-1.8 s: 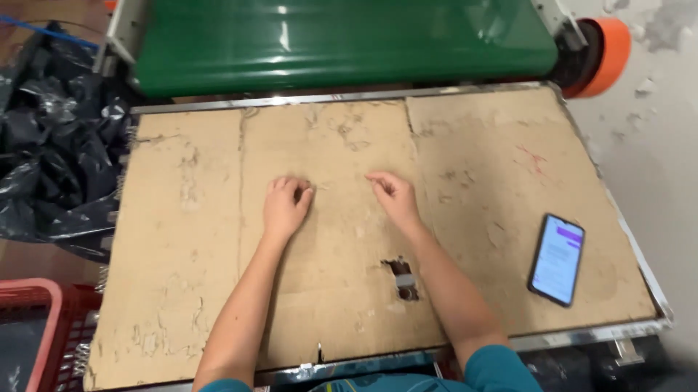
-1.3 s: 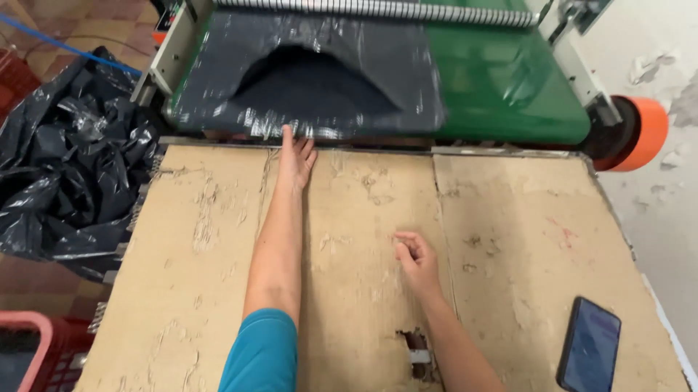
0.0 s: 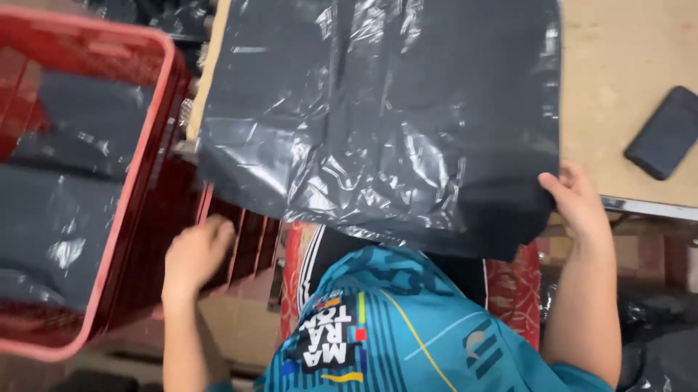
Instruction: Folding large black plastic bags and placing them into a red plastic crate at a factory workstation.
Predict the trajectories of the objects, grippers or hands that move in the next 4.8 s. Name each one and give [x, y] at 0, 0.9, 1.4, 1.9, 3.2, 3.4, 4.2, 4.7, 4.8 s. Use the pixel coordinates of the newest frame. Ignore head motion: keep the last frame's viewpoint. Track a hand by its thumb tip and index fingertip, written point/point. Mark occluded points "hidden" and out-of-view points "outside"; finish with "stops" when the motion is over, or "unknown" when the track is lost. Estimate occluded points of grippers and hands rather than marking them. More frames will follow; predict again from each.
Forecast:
large black plastic bag: [382, 98] [372, 92] [385, 91] outside [398, 12] [397, 14] [376, 45] [401, 49] [396, 64]
left hand: [225, 227]/[223, 241] [198, 161]/[202, 170] [153, 209]/[152, 223] outside [222, 108]/[202, 100] [354, 89]/[351, 62] outside [330, 4]/outside [314, 6]/[294, 19]
right hand: [542, 174]/[546, 163] [524, 206]/[556, 182] [621, 263]/[629, 242] outside [560, 141]/[578, 136] [438, 118]/[445, 83] outside outside outside

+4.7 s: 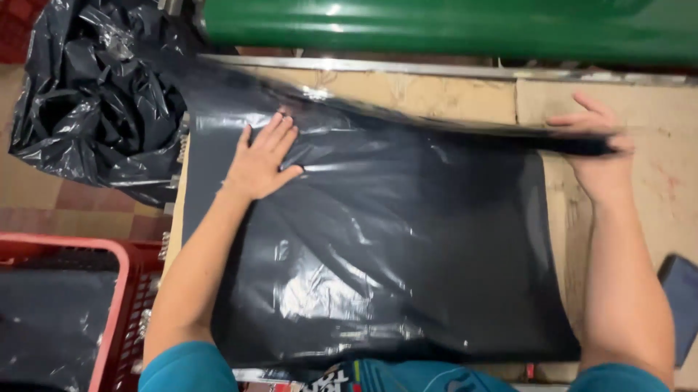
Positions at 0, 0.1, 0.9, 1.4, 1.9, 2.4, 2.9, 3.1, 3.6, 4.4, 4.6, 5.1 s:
large black plastic bag: [382, 223] [378, 235] [372, 239] [377, 216] [380, 276] [372, 266] [371, 258] [371, 252] [382, 299] [452, 268] [452, 259] [465, 265]
left hand: [302, 168]/[286, 142] [284, 168]/[265, 172] [275, 160]/[268, 129] [171, 124]/[172, 120] [183, 331]/[190, 328] [373, 268]/[365, 230] [248, 290]/[218, 248] [262, 321]/[261, 299] [346, 276]/[352, 275] [375, 261]/[356, 261] [382, 252]/[362, 250] [442, 244]/[442, 221]
right hand: [546, 139]/[562, 109] [545, 169]/[544, 166] [453, 163]/[455, 132] [569, 106]/[568, 100] [573, 312]/[567, 316] [361, 257]/[374, 217] [500, 227]/[538, 200] [367, 303]/[370, 261] [399, 353]/[384, 352] [509, 293]/[539, 261] [503, 279]/[538, 246] [493, 276]/[532, 245]

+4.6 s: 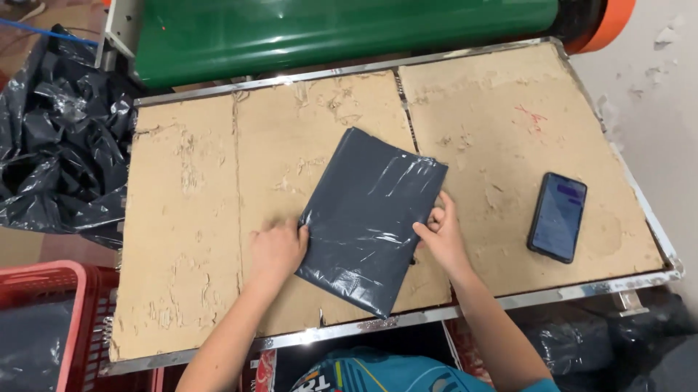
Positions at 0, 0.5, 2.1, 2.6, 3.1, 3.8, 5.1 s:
left hand: [307, 224]/[295, 230] [339, 197]/[335, 179] unknown
right hand: [416, 227]/[440, 195] [404, 224]/[427, 191] [331, 332]/[325, 318] [535, 263]/[557, 254] [524, 261]/[560, 247] [538, 254]/[572, 240] [521, 239]/[594, 230]

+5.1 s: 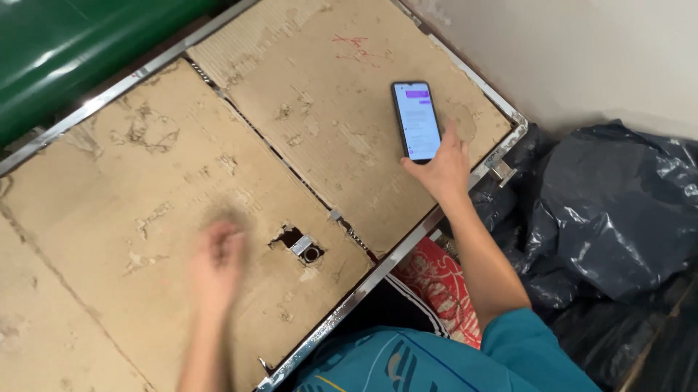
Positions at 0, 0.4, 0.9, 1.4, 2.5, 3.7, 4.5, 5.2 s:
black smartphone: [417, 121] [369, 171] [374, 170] [380, 170] [394, 155] [420, 138] [421, 122] [421, 122]
large black plastic bag: hidden hidden hidden hidden hidden outside outside [111, 283]
left hand: [240, 233]/[236, 222] [344, 169]/[351, 160] [353, 176]/[356, 160] [355, 176]/[361, 160] [370, 155]/[377, 142] [85, 161]/[103, 155] outside outside
right hand: [401, 162]/[451, 121] [364, 221]/[402, 165] [380, 215]/[393, 169] [395, 199]/[395, 172] [444, 162]/[405, 158] [405, 147]/[418, 123] [244, 96]/[246, 99] [255, 178]/[262, 177]

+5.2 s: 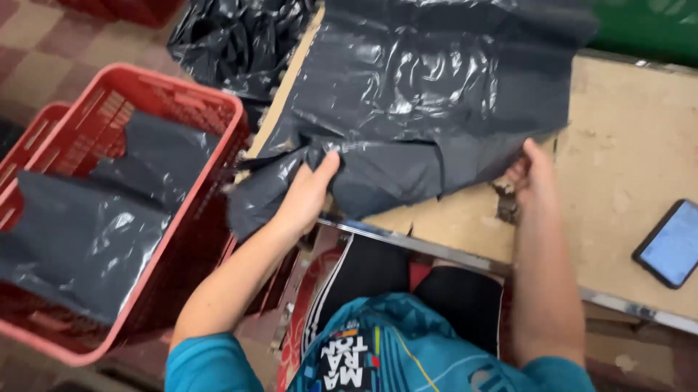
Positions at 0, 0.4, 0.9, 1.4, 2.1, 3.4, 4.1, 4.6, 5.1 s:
large black plastic bag: [420, 93] [410, 77] [420, 177] [413, 181] [415, 181] [411, 164] [404, 171] [407, 156] [429, 150]
left hand: [340, 143]/[339, 142] [297, 120]/[315, 114] [279, 319]/[268, 330] [264, 210]/[277, 215] [273, 224]/[281, 207] [277, 120]/[284, 78] [253, 206]/[247, 200] [247, 203]/[256, 199] [217, 180]/[227, 175]
right hand: [525, 134]/[523, 140] [521, 116]/[514, 110] [569, 244]/[590, 213] [561, 273]/[588, 261] [566, 280]/[596, 266] [437, 241]/[426, 246] [428, 247]/[422, 243] [531, 294]/[530, 290] unknown

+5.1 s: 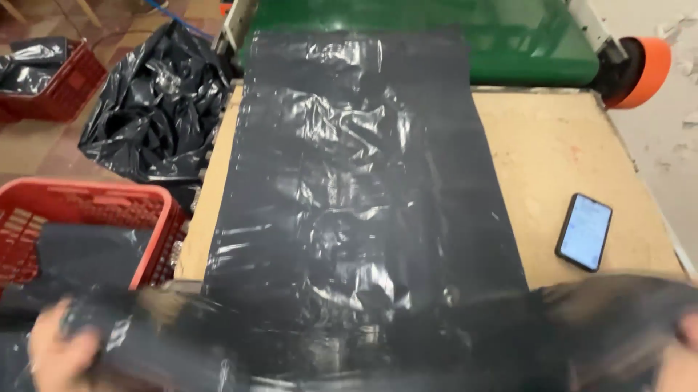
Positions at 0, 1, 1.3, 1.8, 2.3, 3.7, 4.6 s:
large black plastic bag: [360, 218] [361, 118] [360, 173] [352, 171] [355, 148] [375, 208] [366, 172]
left hand: [150, 300]/[162, 291] [222, 198]/[213, 204] [220, 281]/[202, 284] [346, 174]/[339, 148] [345, 144]/[341, 131] [304, 147]/[295, 125] [211, 159]/[214, 154]

